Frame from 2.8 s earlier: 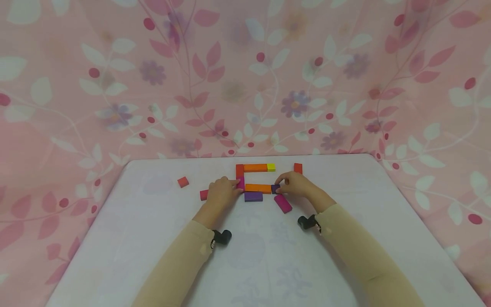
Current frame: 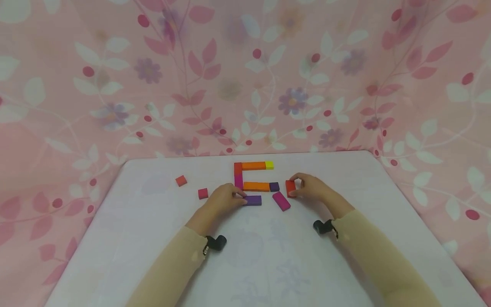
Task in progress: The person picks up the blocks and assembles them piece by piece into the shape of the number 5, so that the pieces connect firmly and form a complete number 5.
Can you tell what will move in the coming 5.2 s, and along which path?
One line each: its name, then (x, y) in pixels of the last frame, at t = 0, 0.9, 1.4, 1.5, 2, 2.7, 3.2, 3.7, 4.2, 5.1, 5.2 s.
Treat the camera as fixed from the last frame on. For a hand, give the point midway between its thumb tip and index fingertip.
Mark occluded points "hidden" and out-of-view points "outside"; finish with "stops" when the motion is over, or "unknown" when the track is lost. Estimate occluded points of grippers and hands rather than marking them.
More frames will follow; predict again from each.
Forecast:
red rectangular block: (291, 188) (282, 200) stops
magenta rectangular block: (281, 201) (274, 203) (268, 204) (268, 205) (268, 204) (268, 204) (268, 204) (268, 205) (269, 206) (270, 209) (271, 210)
purple rectangular block: (252, 200) (254, 211) (255, 216) (255, 215) (250, 213) (248, 211) (251, 208) stops
left hand: (245, 200) (247, 213) (247, 218) (247, 218) (243, 215) (244, 213) (256, 207) (264, 207) (265, 208) (268, 211) (268, 212)
right hand: (289, 188) (279, 202) (274, 203) (274, 203) (275, 202) (277, 202) stops

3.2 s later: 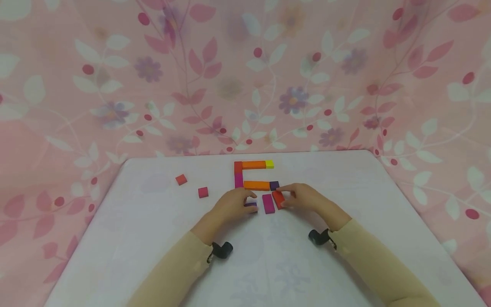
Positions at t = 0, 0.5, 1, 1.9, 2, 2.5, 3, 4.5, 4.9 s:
magenta rectangular block: (269, 204) (268, 204) (269, 205) (270, 209) (271, 209) (274, 213) (275, 215) (280, 218) (280, 218)
left hand: (256, 207) (264, 206) (265, 207) (268, 211) (269, 211) (271, 214) (273, 217) (277, 219) (276, 219)

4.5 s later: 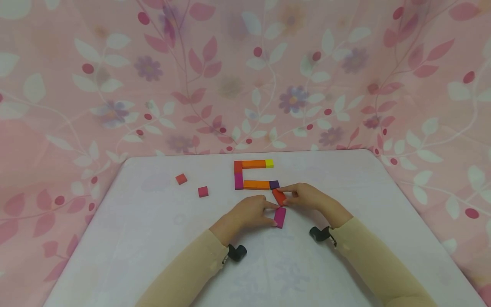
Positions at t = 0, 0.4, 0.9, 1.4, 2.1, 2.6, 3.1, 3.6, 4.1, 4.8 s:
purple rectangular block: (251, 206) (251, 206) (251, 206) (251, 206) (247, 208) (247, 208) (251, 216) (258, 225) stops
left hand: (276, 219) (276, 218) (262, 214) (251, 209) (244, 208) (244, 211) (247, 218) (254, 226) stops
right hand: (279, 198) (279, 197) (284, 204) (282, 210) (277, 217) stops

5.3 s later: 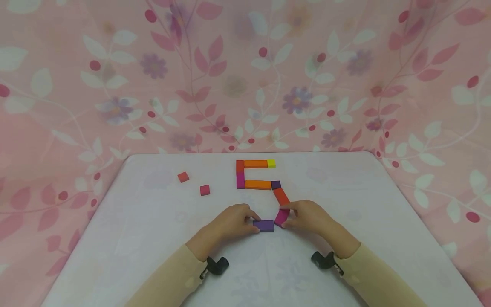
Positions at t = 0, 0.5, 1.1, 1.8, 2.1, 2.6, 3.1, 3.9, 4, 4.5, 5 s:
right hand: (280, 219) (280, 219) (279, 219) (279, 218) (282, 214) (283, 216) (281, 215) (269, 224) stops

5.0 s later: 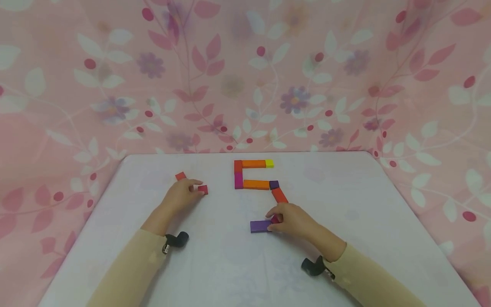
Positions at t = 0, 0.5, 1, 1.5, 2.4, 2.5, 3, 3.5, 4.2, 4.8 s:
pink-red square block: (203, 189) (204, 192) (212, 200) (224, 212) (240, 223) (240, 223) stops
left hand: (201, 190) (201, 193) (209, 201) (223, 213) (238, 223) (239, 223) (243, 224) (243, 225) (243, 225) (229, 208)

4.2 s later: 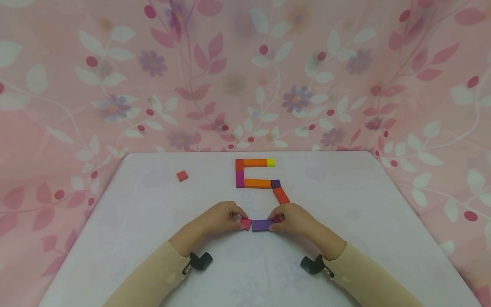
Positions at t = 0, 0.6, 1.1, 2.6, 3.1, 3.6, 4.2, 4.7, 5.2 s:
orange-red square block: (183, 176) (183, 176) (183, 176) (183, 176) (185, 178) (196, 186) (213, 200) (224, 212) (228, 213)
left hand: (245, 224) (231, 207) (201, 180) (177, 176) (181, 179) (193, 188) (210, 202) (221, 213) (226, 217)

